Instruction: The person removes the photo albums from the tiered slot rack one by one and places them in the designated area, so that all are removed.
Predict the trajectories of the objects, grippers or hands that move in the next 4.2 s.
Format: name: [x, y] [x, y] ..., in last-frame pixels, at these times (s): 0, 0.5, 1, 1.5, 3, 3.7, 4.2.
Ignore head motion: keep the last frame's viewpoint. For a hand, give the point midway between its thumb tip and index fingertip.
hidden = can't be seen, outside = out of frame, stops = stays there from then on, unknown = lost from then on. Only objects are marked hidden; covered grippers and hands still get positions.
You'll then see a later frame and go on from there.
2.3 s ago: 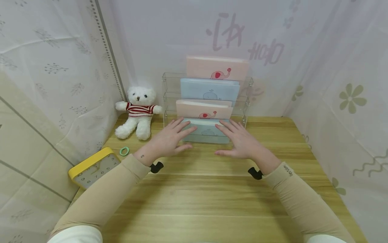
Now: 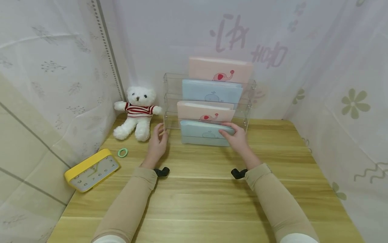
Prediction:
blue whale photo album: [207, 133] [206, 132] [205, 133] [205, 154] [205, 180] stops
right hand: [216, 128] [216, 124] [219, 124] [218, 143] [213, 165] [212, 169] [211, 169]

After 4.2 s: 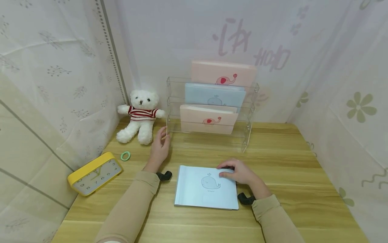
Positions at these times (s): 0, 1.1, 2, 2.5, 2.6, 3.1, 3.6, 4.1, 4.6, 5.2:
pink elephant photo album: [208, 119] [208, 119] [208, 119] [208, 119] [207, 119] [208, 119] [209, 112] [210, 124] [208, 147] [208, 152]
right hand: [214, 173] [214, 172] [229, 111] [222, 109] [219, 110] [214, 112] [219, 107] [223, 116] [217, 138] [215, 143]

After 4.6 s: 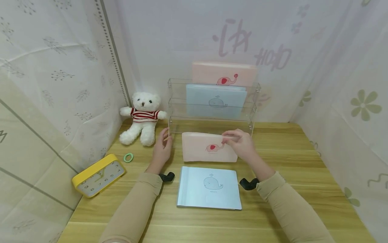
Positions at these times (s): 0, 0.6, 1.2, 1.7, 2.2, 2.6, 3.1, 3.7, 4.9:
blue whale photo album: [209, 188] [209, 188] [208, 194] [207, 201] [206, 205] stops
pink elephant photo album: [210, 147] [210, 153] [209, 158] [208, 163] [208, 166] stops
right hand: [218, 138] [217, 143] [217, 146] [215, 150] [216, 152] [215, 153] [215, 156] [222, 131] [225, 89]

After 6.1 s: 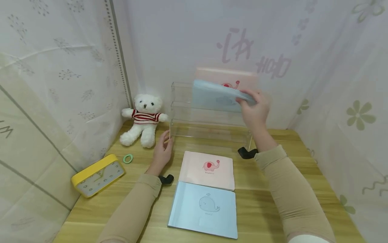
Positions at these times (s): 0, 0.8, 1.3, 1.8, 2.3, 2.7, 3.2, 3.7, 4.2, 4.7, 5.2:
blue whale photo album: [222, 97] [258, 118] [287, 120] [279, 129] [269, 137] [265, 142] [261, 143] stops
right hand: [235, 94] [276, 128] [301, 134] [290, 138] [280, 143] [276, 145] [275, 146] [271, 149] [266, 151] [264, 152] [263, 139]

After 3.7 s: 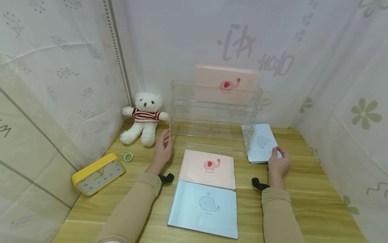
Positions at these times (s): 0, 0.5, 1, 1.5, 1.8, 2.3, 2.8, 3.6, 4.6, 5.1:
pink elephant photo album: [226, 84] [226, 84] [226, 84] [226, 84] [226, 84] [226, 84] [225, 85] [226, 78] [249, 117] [255, 146]
right hand: [274, 148] [268, 150] [266, 151] [265, 138] [264, 111] [247, 73] [233, 68] [233, 68] [269, 111] [272, 137]

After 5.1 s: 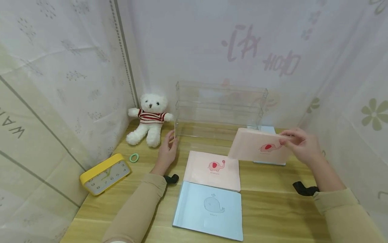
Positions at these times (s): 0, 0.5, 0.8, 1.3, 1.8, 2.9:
pink elephant photo album: [261, 146] [271, 162] [273, 167] [275, 176] [274, 179] [274, 180]
right hand: [278, 138] [283, 152] [283, 156] [279, 160] [276, 164] [273, 169]

